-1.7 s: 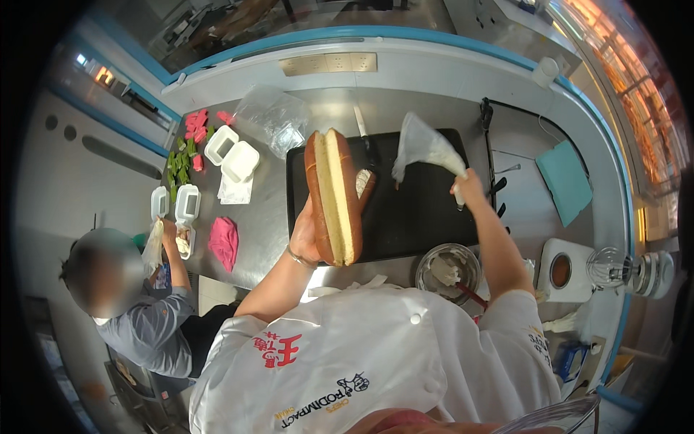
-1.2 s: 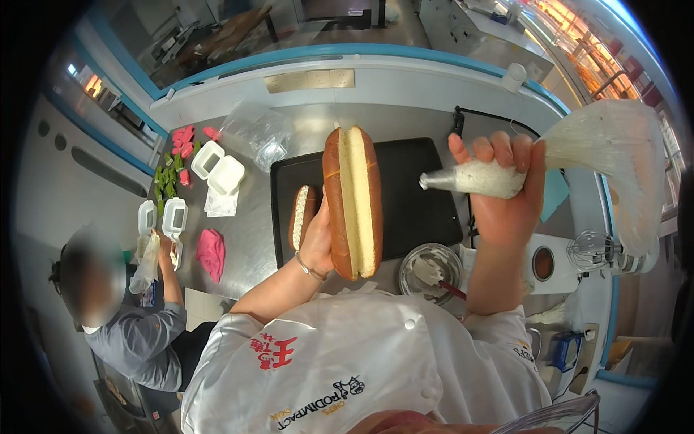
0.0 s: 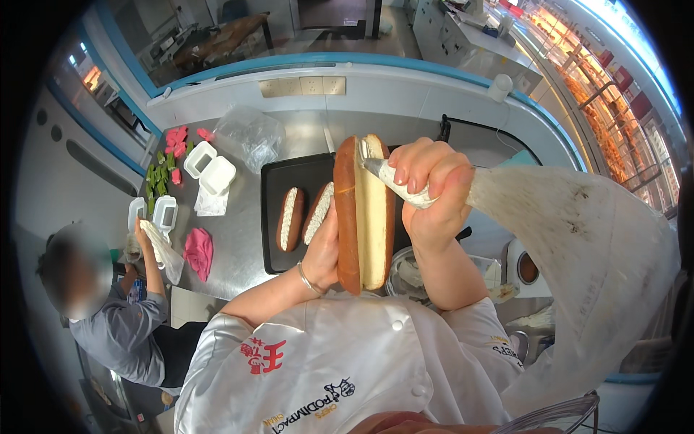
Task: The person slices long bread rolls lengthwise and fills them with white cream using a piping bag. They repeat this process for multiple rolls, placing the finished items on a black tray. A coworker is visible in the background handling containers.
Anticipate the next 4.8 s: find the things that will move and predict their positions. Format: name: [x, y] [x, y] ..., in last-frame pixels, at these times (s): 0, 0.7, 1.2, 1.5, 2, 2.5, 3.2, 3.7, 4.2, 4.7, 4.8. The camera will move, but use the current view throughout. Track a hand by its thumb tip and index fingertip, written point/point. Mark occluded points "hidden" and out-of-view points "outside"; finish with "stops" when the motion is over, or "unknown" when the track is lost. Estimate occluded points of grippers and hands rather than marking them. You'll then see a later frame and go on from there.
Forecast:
long split bread roll: [363, 215] [349, 205] [342, 191] [336, 184] [328, 180] [347, 192] [365, 242] [375, 219] stops
clear piping bag with metal tip: [520, 212] [506, 253] [498, 265] [491, 274] [473, 288] [544, 176] [525, 220] [522, 254] [468, 184] [414, 179] [414, 179]
left hand: [336, 197]/[371, 194] [323, 192]/[357, 180] [317, 173]/[352, 166] [329, 175]/[345, 159] [307, 162]/[338, 154] [318, 179]/[355, 171] [353, 222]/[371, 226] [362, 202]/[368, 212] [354, 247]/[352, 238] [338, 287]/[338, 281] [344, 285]/[346, 281]
right hand: [472, 169]/[434, 192] [461, 218]/[429, 243] [457, 232]/[426, 261] [451, 244]/[424, 270] [437, 264]/[418, 281] [537, 154]/[499, 193] [493, 216]/[485, 242] [499, 256]/[486, 277] [446, 201]/[440, 212] [433, 204]/[441, 197] [445, 229]/[451, 221]

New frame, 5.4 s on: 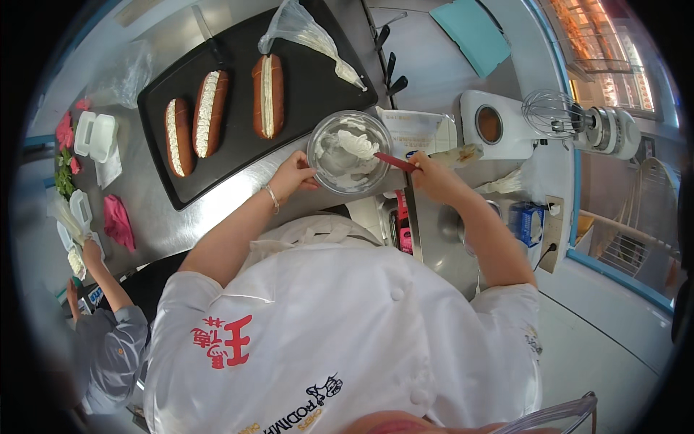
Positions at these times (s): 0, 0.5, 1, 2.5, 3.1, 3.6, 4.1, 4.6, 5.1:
steel mixing bowl: [350, 152] [347, 151] [317, 134] [343, 125] [344, 133] [317, 132] [324, 128] [274, 120] [310, 106]
red-handled spatula: [383, 156] [392, 137] [349, 148] [447, 59] [396, 148] [428, 114] [408, 73] [407, 108] [390, 66]
left hand: [314, 170]/[309, 166] [323, 182]/[316, 181] [288, 171]/[284, 170] [271, 188]/[256, 188] [270, 186]/[256, 185] [246, 191]/[233, 193] [244, 185]/[233, 183] [237, 182]/[230, 183] [264, 178]/[253, 185]
right hand: [416, 172]/[414, 170] [425, 141]/[413, 132] [382, 159]/[382, 151] [505, 71]/[471, 45] [446, 121]/[410, 120] [492, 97]/[458, 90] [465, 73]/[438, 56] [460, 121]/[443, 99] [449, 90]/[428, 66]

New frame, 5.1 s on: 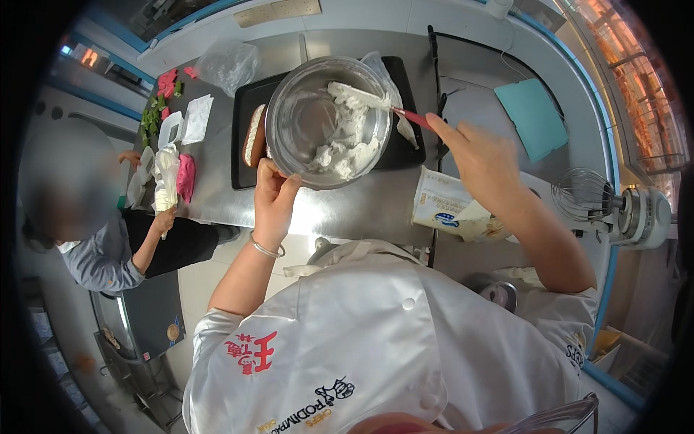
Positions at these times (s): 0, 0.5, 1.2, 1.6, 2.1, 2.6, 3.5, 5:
steel mixing bowl: [329, 123] [324, 121] [297, 108] [288, 104] [265, 76] [289, 107] [340, 138] [336, 153]
red-handled spatula: [396, 110] [356, 177] [385, 158] [421, 158] [383, 186] [383, 155] [368, 112] [333, 109]
left hand: [297, 173]/[287, 174] [302, 169]/[294, 169] [272, 161]/[267, 159] [257, 159]/[257, 151] [248, 150]/[235, 150] [260, 163]/[255, 162] [280, 188]/[270, 179] [284, 178]/[276, 174]
right hand: [455, 142]/[435, 117] [400, 197]/[390, 186] [441, 192]/[423, 177] [458, 200]/[452, 182] [426, 214]/[409, 207] [441, 188]/[429, 172] [448, 140]/[432, 114] [392, 110]/[382, 106]

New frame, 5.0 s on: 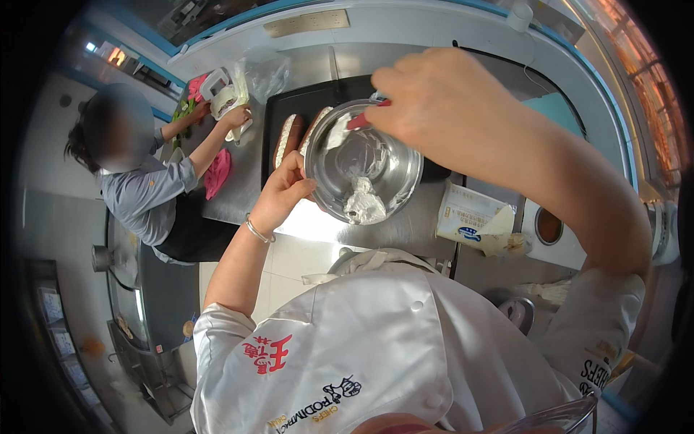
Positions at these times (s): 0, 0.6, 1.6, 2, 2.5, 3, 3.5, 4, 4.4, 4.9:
steel mixing bowl: [363, 162] [363, 156] [346, 159] [356, 153] [361, 151] [357, 151] [353, 139] [370, 151] [367, 151] [357, 158]
red-handled spatula: [361, 119] [405, 117] [398, 170] [416, 144] [428, 156] [403, 181] [416, 173] [418, 165] [394, 193] [408, 172]
left hand: [313, 183]/[305, 178] [321, 183]/[311, 182] [298, 197]/[291, 193] [300, 188]/[294, 182] [313, 183]/[307, 178] [313, 175]/[308, 173] [324, 185]/[315, 184] [339, 188]/[330, 186] [339, 189]/[330, 187] [326, 193]/[319, 191]
right hand: [415, 122]/[406, 117] [457, 120]/[446, 105] [454, 159]/[439, 148] [462, 142]/[453, 129] [473, 161]/[466, 148] [459, 186]/[446, 174] [457, 198]/[450, 183] [457, 188]/[452, 173] [431, 207]/[423, 197] [448, 190]/[438, 185]

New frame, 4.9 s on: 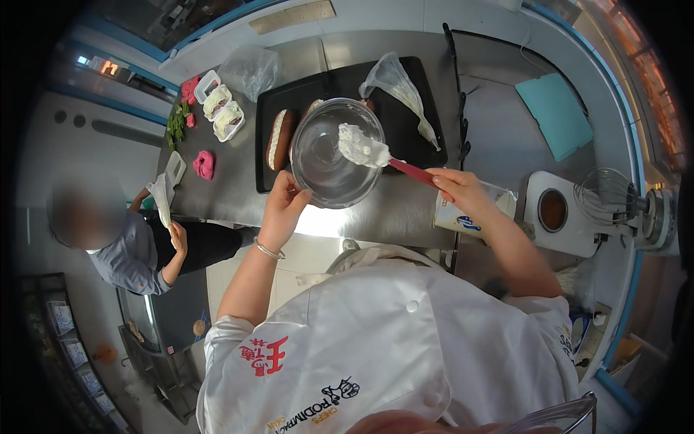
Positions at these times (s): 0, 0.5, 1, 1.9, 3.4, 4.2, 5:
clear piping bag with metal tip: [401, 89] [401, 89] [401, 89] [401, 89] [401, 89] [393, 79] [210, 252]
steel mixing bowl: [337, 153] [347, 149] [325, 146] [384, 200] [387, 202] stops
red-handled spatula: [393, 163] [361, 182] [406, 179] [419, 199] [413, 215] [408, 212] [408, 212]
left hand: [309, 191]/[301, 189] [307, 186]/[299, 182] [290, 177]/[286, 176] [355, 220]/[351, 220] [346, 222]/[349, 221] [305, 263]/[307, 263] [228, 235]/[225, 218]
right hand: [434, 180]/[424, 174] [407, 194]/[397, 187] [443, 197]/[433, 191] [450, 217]/[440, 216] [441, 222]/[435, 222] [412, 104]/[419, 104] [232, 207]/[236, 197]

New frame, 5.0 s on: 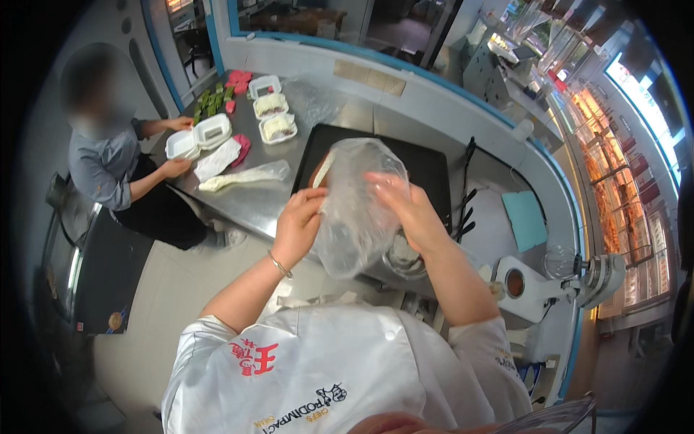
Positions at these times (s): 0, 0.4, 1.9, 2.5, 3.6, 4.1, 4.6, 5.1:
clear piping bag with metal tip: [358, 206] [303, 228] [301, 177] [329, 198] [372, 227] [362, 215] [343, 221] [311, 213]
red-handled spatula: [424, 260] [424, 260] [424, 260] [424, 260] [420, 242] [404, 231] [419, 216] [440, 207]
left hand: [314, 214]/[320, 197] [280, 215]/[285, 206] [341, 179]/[337, 165] [338, 165]/[337, 164] [392, 224]/[386, 224] [396, 213]/[380, 178] [377, 198]/[372, 175] [327, 180]/[332, 164]
right hand: [388, 184]/[370, 181] [331, 187]/[311, 194] [349, 197]/[355, 181] [327, 279]/[321, 268] [443, 271]/[439, 272] [432, 265]/[434, 245] [460, 251]/[461, 232] [484, 239]/[481, 218]

